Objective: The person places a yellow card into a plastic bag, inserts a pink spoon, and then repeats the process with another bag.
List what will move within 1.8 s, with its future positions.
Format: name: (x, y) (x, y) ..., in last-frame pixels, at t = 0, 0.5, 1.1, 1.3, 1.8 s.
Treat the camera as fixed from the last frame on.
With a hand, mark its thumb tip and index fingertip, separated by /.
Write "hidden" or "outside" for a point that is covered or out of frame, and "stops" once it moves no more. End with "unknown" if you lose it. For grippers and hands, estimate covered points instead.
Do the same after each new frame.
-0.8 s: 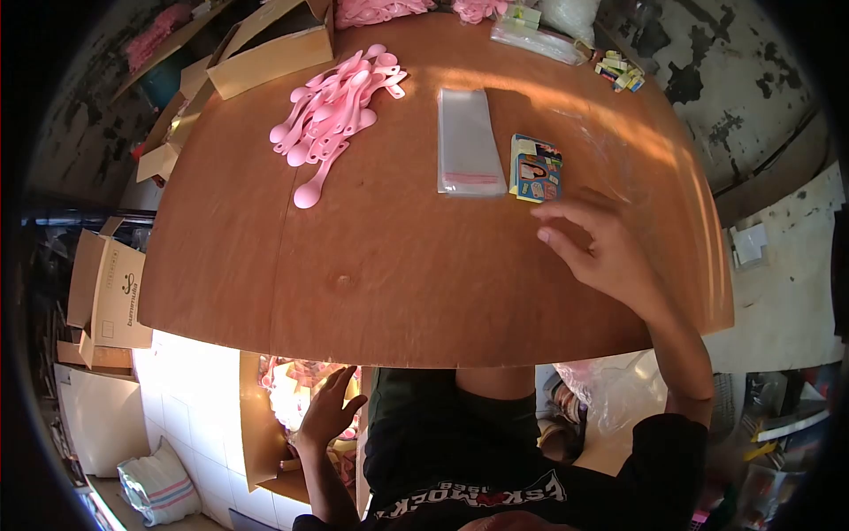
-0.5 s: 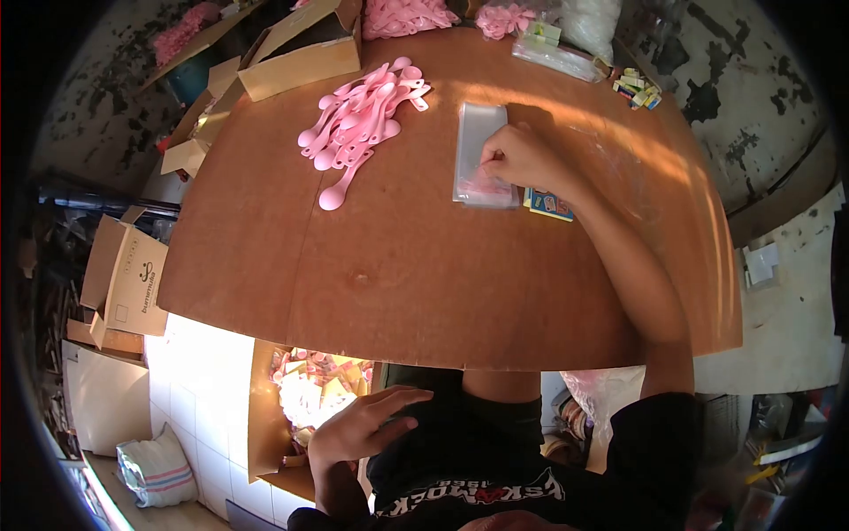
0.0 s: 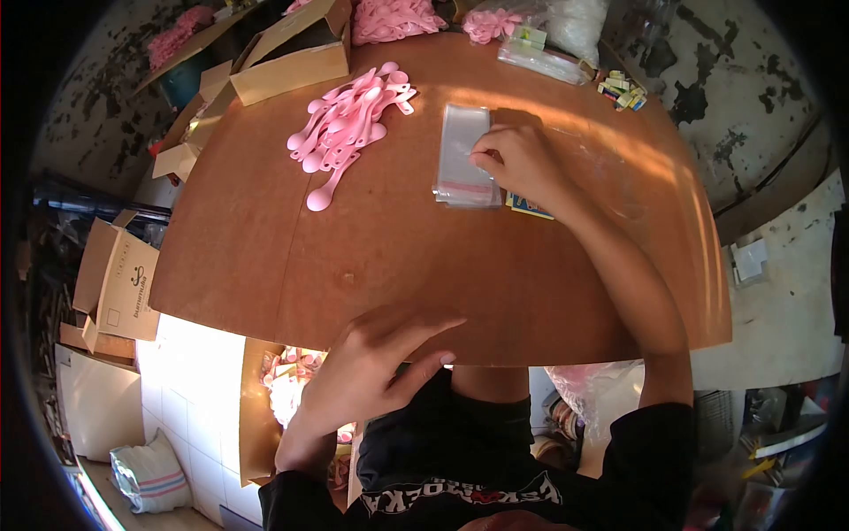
clear plastic bag: (463, 158) (447, 251) (431, 283) (427, 283) (439, 301)
yellow card with blue printed front: (529, 200) (529, 200) (536, 192) (539, 196) (478, 227)
left hand: (444, 359)/(456, 319) (445, 307)/(473, 256) (423, 279)/(414, 242) (417, 274)/(411, 237) (447, 280)/(441, 242)
right hand: (476, 158)/(476, 153) (473, 301)/(472, 290) (548, 219)/(546, 207) (556, 209)/(556, 198) (539, 205)/(535, 196)

